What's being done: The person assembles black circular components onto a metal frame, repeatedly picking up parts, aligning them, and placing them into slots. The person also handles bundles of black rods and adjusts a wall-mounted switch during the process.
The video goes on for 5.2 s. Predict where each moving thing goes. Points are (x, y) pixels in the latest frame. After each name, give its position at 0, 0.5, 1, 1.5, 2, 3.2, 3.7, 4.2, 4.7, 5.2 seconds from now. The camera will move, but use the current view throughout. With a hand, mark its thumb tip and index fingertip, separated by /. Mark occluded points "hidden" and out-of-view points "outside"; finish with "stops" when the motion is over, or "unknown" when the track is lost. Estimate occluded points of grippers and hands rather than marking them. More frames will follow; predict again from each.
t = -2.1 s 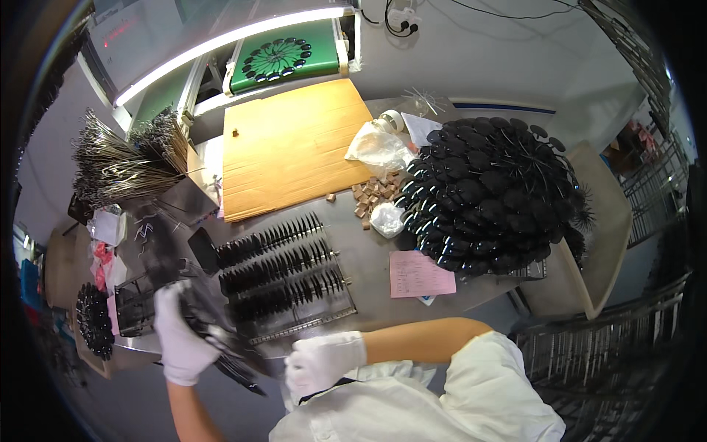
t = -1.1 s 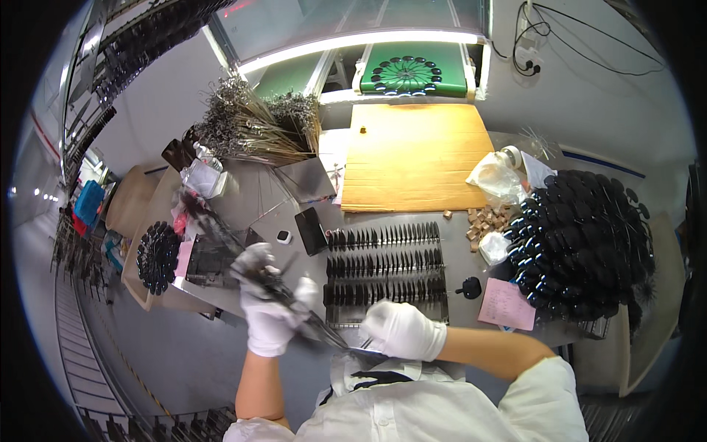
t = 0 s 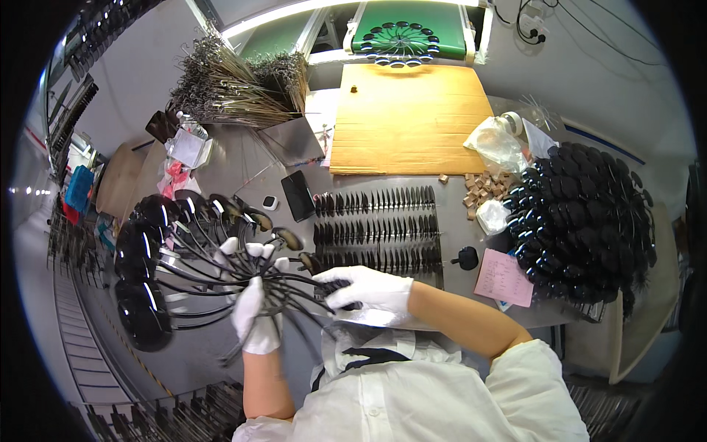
black spoked lens holder: (263, 283) (232, 281) (268, 264) (265, 289) (255, 300) (284, 253) (247, 287) (250, 255) (263, 250) (173, 272)
stack of black lenses: (336, 293) (344, 305) (336, 296) (327, 286) (319, 276) hidden (325, 301) (338, 292) (328, 283) (395, 297)
left hand: (255, 270)/(233, 235) (248, 275)/(227, 252) (282, 263)/(270, 255) (262, 267)/(263, 265) (211, 299)/(256, 269) (298, 268)/(248, 213) (284, 287)/(233, 251) (254, 247)/(263, 228) (281, 249)/(285, 236) (187, 285)/(204, 239)
right hand: (332, 307)/(316, 284) (344, 307)/(336, 295) (337, 296)/(327, 289) (329, 295)/(337, 289) (311, 291)/(299, 272) (333, 289)/(325, 285) (320, 317)/(307, 304) (331, 302)/(320, 286) (339, 294)/(327, 283) (369, 321)/(358, 301)

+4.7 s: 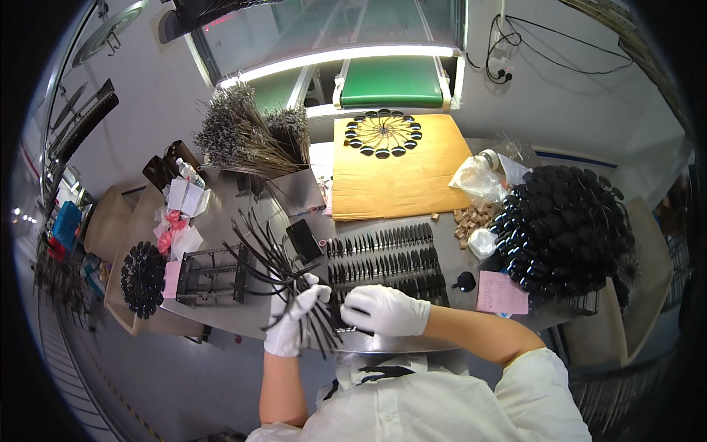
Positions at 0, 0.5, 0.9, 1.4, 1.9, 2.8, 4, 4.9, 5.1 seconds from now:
black spoked lens holder: (292, 285) (208, 304) (344, 297) (312, 307) (474, 281) hidden hidden hidden hidden
stack of black lenses: (351, 313) (416, 313) (396, 303) (374, 291) (396, 310) (434, 340) (362, 335) (401, 327) (403, 327)
left hand: (311, 282)/(311, 272) (227, 315)/(237, 274) (348, 289)/(333, 275) (340, 324)/(346, 293) (515, 263)/(520, 246) (458, 352)/(447, 321) (347, 342)/(337, 324) (363, 362)/(343, 318) (383, 357)/(376, 319)
right hand: (362, 322)/(351, 312) (396, 338)/(383, 322) (357, 308)/(348, 293) (366, 299)/(365, 277) (606, 283)/(617, 278) (462, 360)/(446, 312) (349, 348)/(341, 323) (441, 333)/(438, 302) (430, 333)/(431, 306)

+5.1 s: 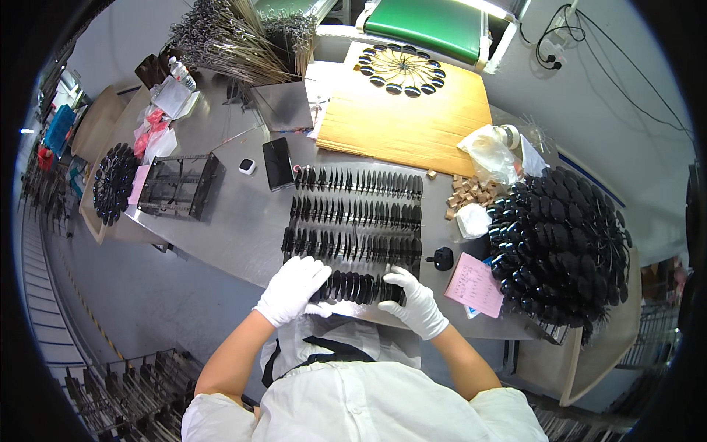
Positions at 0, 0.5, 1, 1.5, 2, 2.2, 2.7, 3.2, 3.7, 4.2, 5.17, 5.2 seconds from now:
stack of black lenses: (353, 288) (375, 271) (359, 262) (359, 269) (363, 286) (368, 288) (358, 288) (326, 284) (337, 273) stops
thin metal rod: hidden hidden hidden hidden hidden hidden hidden hidden hidden (181, 214) (230, 255) (228, 254)
left hand: (323, 317)/(325, 272) (320, 292)/(321, 271) (318, 284)/(313, 272) (315, 289)/(314, 268) (351, 311)/(360, 273) (351, 307)/(365, 278) (330, 303)/(346, 283) (253, 185)/(249, 174) (211, 35)/(216, 33) (193, 221)/(201, 217) (258, 252)/(262, 254) (257, 253)/(261, 254)
right hand: (381, 306)/(391, 275) (386, 291)/(396, 270) (378, 290)/(390, 267) (384, 295)/(391, 265) (377, 305)/(391, 273) (383, 308)/(394, 272) (384, 311)/(381, 274) (321, 299)/(313, 269) (362, 306)/(353, 275) (359, 314)/(344, 283) (317, 302)/(293, 266) (319, 302)/(296, 265)

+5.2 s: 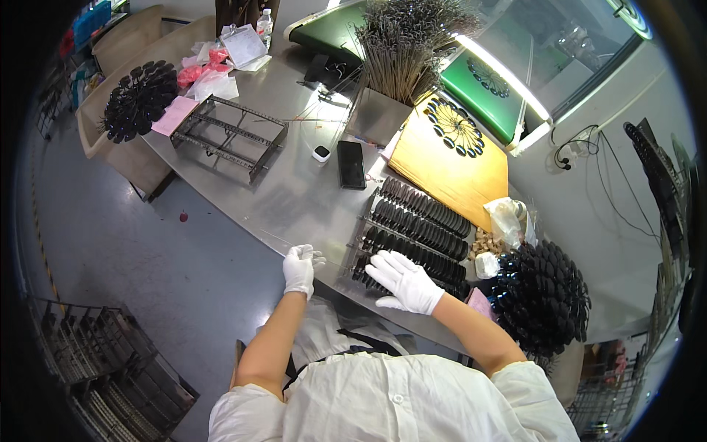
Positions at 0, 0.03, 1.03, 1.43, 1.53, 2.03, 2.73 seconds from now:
slotted metal lens rack: (413, 240) (413, 240) (413, 240) (413, 240) (413, 240) (422, 245) (477, 230)
thin metal rod: (271, 235) (269, 234) (318, 263) hidden hidden hidden hidden
left hand: (307, 243)/(308, 246) (304, 243)/(306, 245) (291, 242)/(290, 239) (319, 255)/(316, 253) (320, 259)/(316, 256) (325, 276)/(323, 270) (393, 267)/(374, 267)
right hand: (377, 304)/(368, 265) (379, 304)/(370, 266) (416, 317)/(412, 285) (417, 307)/(425, 274) (429, 291)/(436, 266) (457, 255)/(459, 254) (464, 285)/(468, 275)

